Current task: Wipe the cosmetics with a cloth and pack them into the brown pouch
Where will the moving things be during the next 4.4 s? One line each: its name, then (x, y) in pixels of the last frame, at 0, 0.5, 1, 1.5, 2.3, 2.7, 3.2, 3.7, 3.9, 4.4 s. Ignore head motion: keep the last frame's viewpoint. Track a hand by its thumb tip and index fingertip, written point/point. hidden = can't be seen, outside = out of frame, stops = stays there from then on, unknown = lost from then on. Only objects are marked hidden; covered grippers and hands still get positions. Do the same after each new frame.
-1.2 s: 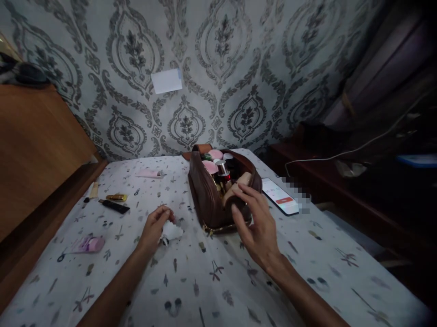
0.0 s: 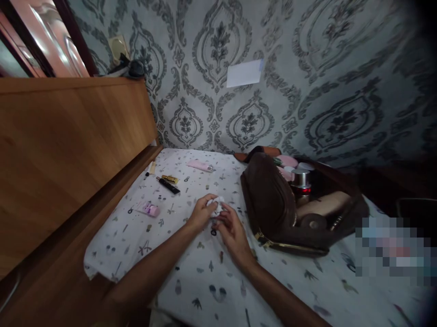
white cloth: (217, 207) (221, 211) (225, 215) (229, 220) (212, 225) (222, 217) (224, 215) (217, 211) stops
gold cosmetic tube: (170, 179) (175, 183) hidden hidden (219, 249) (225, 222) (228, 219) (226, 221) (235, 218) (231, 217)
left hand: (220, 201)/(219, 201) (175, 185)/(180, 183) (185, 177)/(188, 177) (237, 212)/(236, 210) (225, 206)/(220, 207) (221, 200)/(223, 207) (232, 214)/(230, 221) (227, 209)/(226, 219) (224, 205)/(228, 208) (231, 211)/(226, 213)
right hand: (218, 221)/(219, 205) (217, 227)/(216, 215) (219, 228)/(216, 217) (223, 227)/(226, 228) (211, 243)/(216, 236) (221, 227)/(222, 219) (220, 225)/(224, 214) (231, 219)/(227, 216) (238, 214)/(234, 214) (238, 218)/(240, 216)

